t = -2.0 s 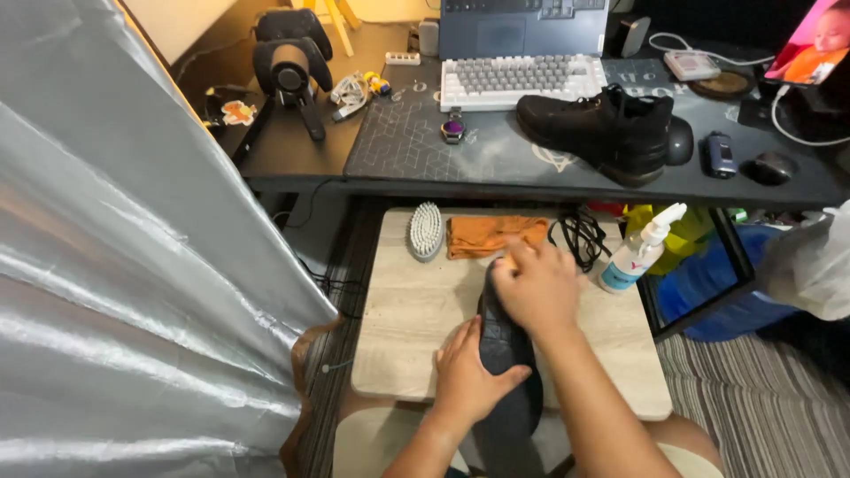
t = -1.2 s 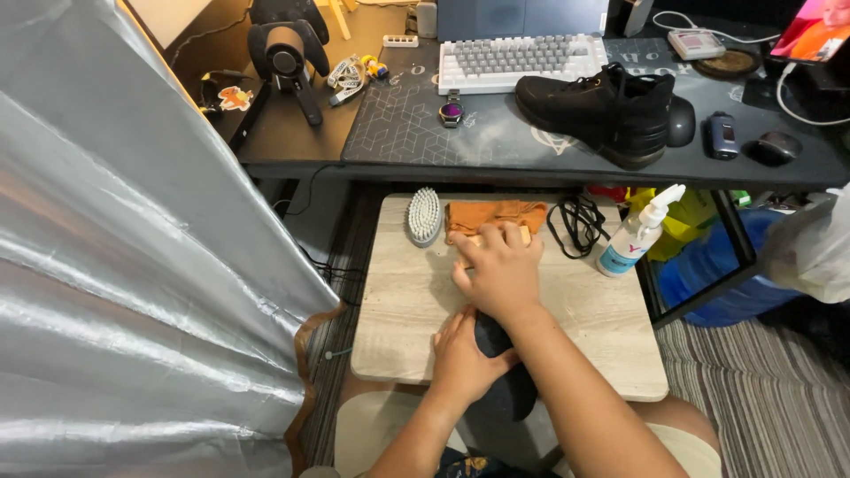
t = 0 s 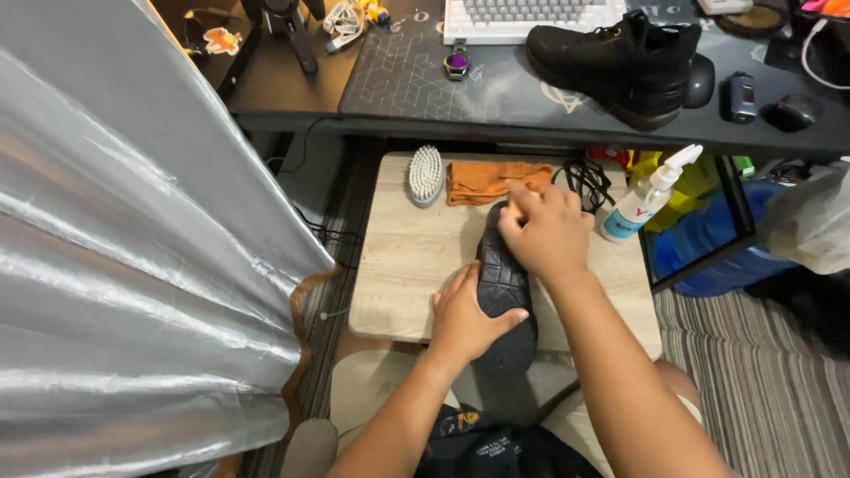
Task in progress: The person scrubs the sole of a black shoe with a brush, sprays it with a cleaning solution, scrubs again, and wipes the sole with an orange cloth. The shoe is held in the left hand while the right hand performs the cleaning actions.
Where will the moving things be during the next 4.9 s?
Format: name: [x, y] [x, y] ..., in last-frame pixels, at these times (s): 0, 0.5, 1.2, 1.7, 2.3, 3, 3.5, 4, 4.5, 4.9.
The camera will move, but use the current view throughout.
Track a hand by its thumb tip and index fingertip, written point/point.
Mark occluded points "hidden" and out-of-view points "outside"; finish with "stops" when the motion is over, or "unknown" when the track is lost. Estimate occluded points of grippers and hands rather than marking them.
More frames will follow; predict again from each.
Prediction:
wooden scrub brush: [527, 212] [549, 208] [523, 213] [504, 199] [514, 203] [531, 210] [541, 226] [527, 239] [521, 236] [518, 268]
right hand: [504, 213]/[512, 188] [535, 211]/[537, 191] [501, 223]/[506, 201] [481, 211]/[477, 191] [495, 212]/[494, 189] [512, 215]/[521, 191] [519, 230]/[527, 206] [506, 249]/[509, 220] [489, 252]/[489, 225] [498, 284]/[496, 249]

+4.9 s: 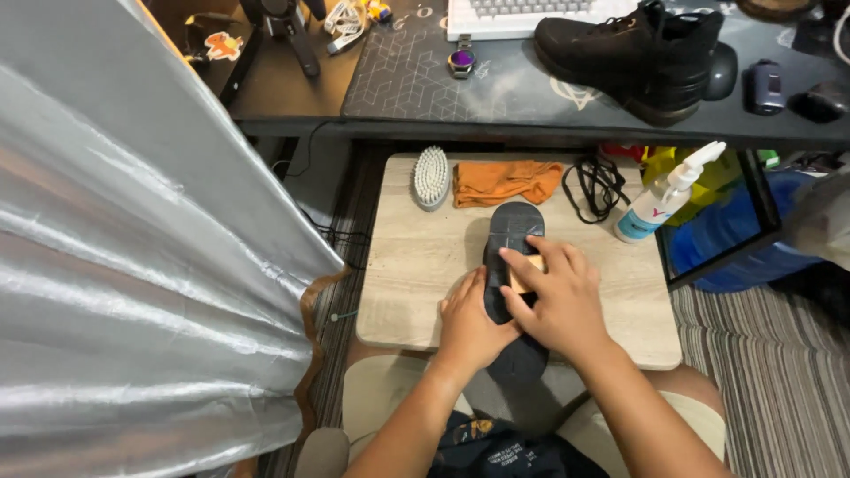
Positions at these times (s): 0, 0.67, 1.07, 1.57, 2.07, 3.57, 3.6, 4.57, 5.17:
black shoe: [506, 295] [516, 291] [513, 313] [513, 309] [507, 291] [514, 306] [514, 305] [510, 297] [506, 296]
wooden scrub brush: [529, 272] [544, 220] [497, 235] [512, 239] [586, 229] [569, 270] [570, 271] [539, 302] [537, 301]
left hand: [528, 323]/[484, 269] [537, 322]/[486, 267] [537, 316]/[494, 268] [536, 322]/[491, 265] [519, 330]/[485, 269] [469, 373]/[456, 276] [467, 369]/[457, 276] [510, 337]/[492, 264] [504, 337]/[491, 264]
right hand: [508, 289]/[506, 253] [519, 235]/[521, 202] [468, 275]/[455, 251] [482, 284]/[468, 259] [586, 239]/[591, 214] [553, 302]/[557, 245] [555, 304]/[556, 247] [528, 349]/[500, 296] [534, 348]/[493, 290]

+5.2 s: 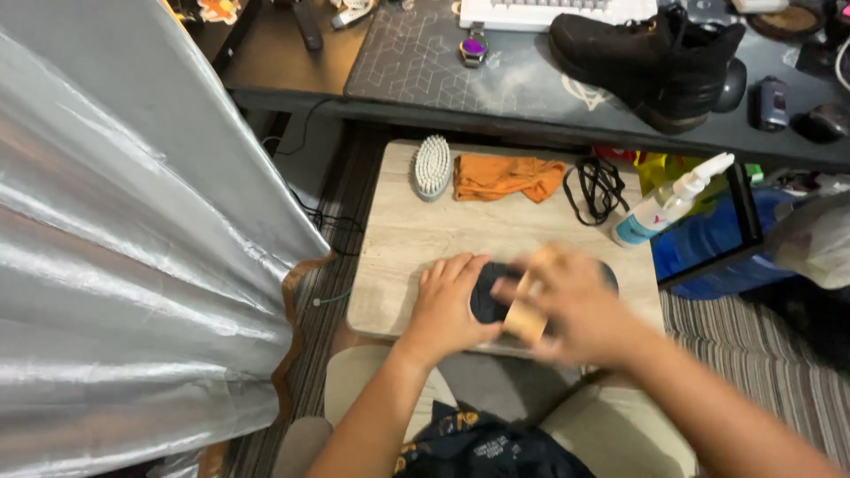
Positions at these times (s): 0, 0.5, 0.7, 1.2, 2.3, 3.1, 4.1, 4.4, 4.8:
black shoe: [502, 292] [518, 295] [522, 292] [516, 291] [512, 294] [570, 282] [546, 281] [538, 290] [532, 293]
wooden scrub brush: [534, 299] [565, 279] [577, 270] [559, 281] [554, 264] [505, 290] [537, 291] [638, 288] [655, 331]
left hand: [497, 333]/[488, 258] [502, 331]/[488, 258] [502, 331]/[489, 257] [507, 330]/[490, 256] [504, 331]/[487, 257] [496, 323]/[485, 256] [497, 326]/[485, 255] [501, 333]/[485, 257] [497, 344]/[459, 253]
right hand: [527, 345]/[491, 285] [548, 319]/[527, 272] [558, 312]/[541, 267] [537, 329]/[521, 284] [530, 289]/[522, 246] [477, 323]/[470, 278] [497, 315]/[499, 273] [604, 282]/[624, 248] [683, 284]/[646, 338]

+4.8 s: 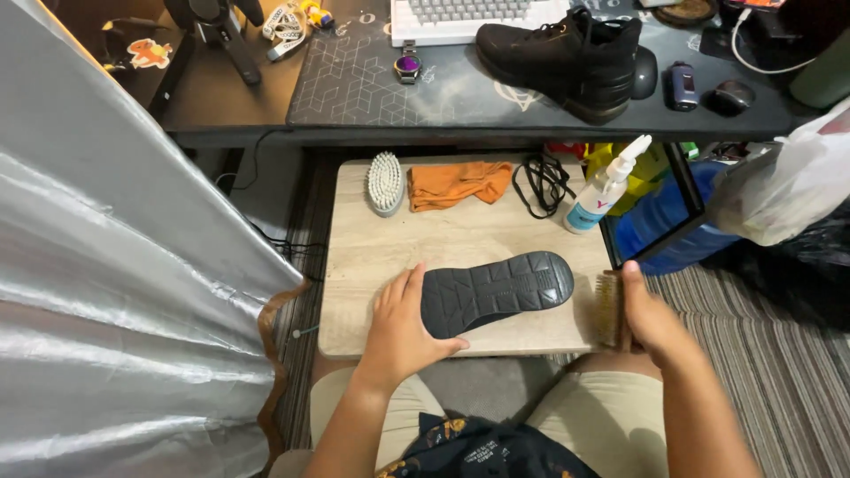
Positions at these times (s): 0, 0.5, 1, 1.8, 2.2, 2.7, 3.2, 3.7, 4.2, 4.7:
black shoe: [494, 291] [464, 294] [448, 283] [462, 279] [461, 282] [460, 284] [463, 283] [456, 280] stops
wooden scrub brush: [612, 309] [565, 287] [569, 274] stops
white spray bottle with blue label: [602, 193] [602, 193] [601, 189] [545, 357] [505, 381] [538, 363] [538, 366] [515, 346] [611, 192] [598, 214]
left hand: [468, 345]/[420, 262] [436, 344]/[393, 279] [429, 343]/[368, 290] [432, 335]/[390, 277] [431, 342]/[387, 285] [436, 342]/[384, 282] [436, 343]/[386, 282] [434, 345]/[386, 278] [434, 337]/[383, 279] [430, 335]/[374, 279]
right hand: [631, 262]/[609, 317] [567, 257]/[571, 297] [584, 174]/[656, 139] [511, 317]/[492, 301] [460, 334]/[451, 340] [501, 308]/[490, 321] [494, 314]/[481, 318] [481, 301]/[466, 278] [610, 165]/[642, 147] [588, 202]/[612, 197]

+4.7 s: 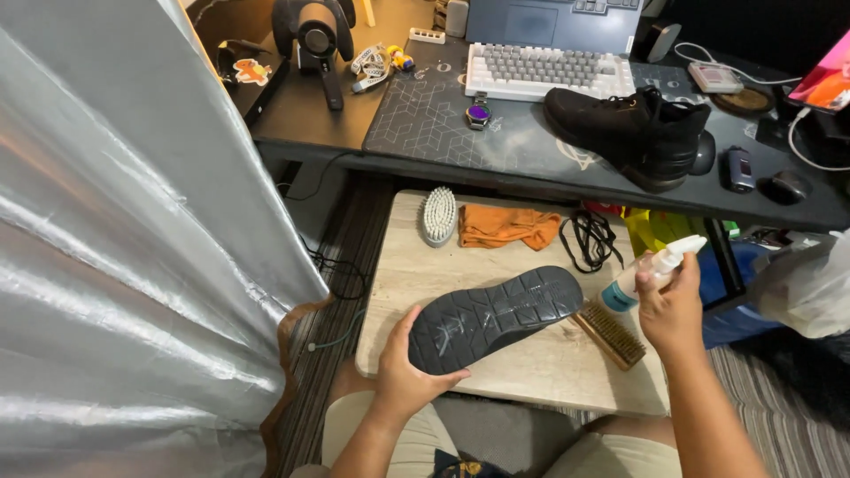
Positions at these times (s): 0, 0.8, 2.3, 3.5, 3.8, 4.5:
wooden scrub brush: [611, 333] [609, 323] [493, 345] [483, 366] [531, 281] [482, 351]
left hand: [464, 371]/[417, 307] [464, 374]/[412, 306] [480, 383]/[437, 306] [460, 373]/[434, 302] [476, 384]/[437, 302] [466, 368]/[434, 304]
right hand: [636, 264]/[658, 263] [601, 345]/[643, 311] [484, 395]/[465, 335] [468, 415]/[448, 367] [511, 312]/[504, 275] [472, 403]/[452, 368]

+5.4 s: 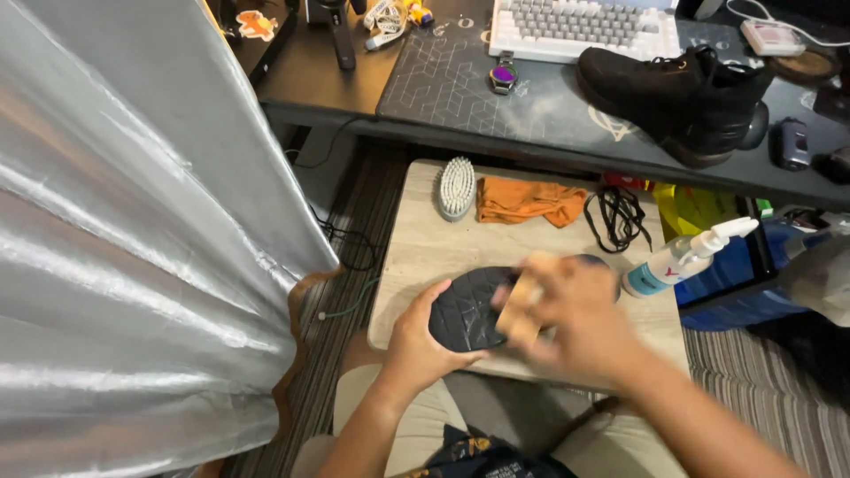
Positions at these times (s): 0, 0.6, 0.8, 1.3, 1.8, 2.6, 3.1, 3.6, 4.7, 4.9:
black shoe: [494, 304] [498, 310] [506, 314] [527, 330] [515, 331] [522, 340] [577, 308] [575, 309] [527, 350] [581, 316]
wooden scrub brush: [527, 300] [548, 272] [560, 277] [583, 290] [569, 305] [569, 303] [546, 348] [523, 364] [569, 297] [522, 377]
left hand: [483, 356]/[448, 283] [506, 366]/[449, 281] [508, 377]/[451, 277] [545, 395]/[490, 293] [551, 392]/[495, 294] [558, 400]/[505, 300] [543, 371]/[509, 299] [497, 311]/[515, 296] [566, 406]/[521, 298] [509, 306]/[539, 300]
right hand: [509, 339]/[494, 306] [536, 300]/[527, 256] [551, 303]/[542, 258] [572, 312]/[570, 266] [543, 338]/[546, 283] [553, 333]/[550, 281] [517, 399]/[509, 339] [493, 424]/[484, 372] [551, 332]/[546, 282] [497, 449]/[481, 397]

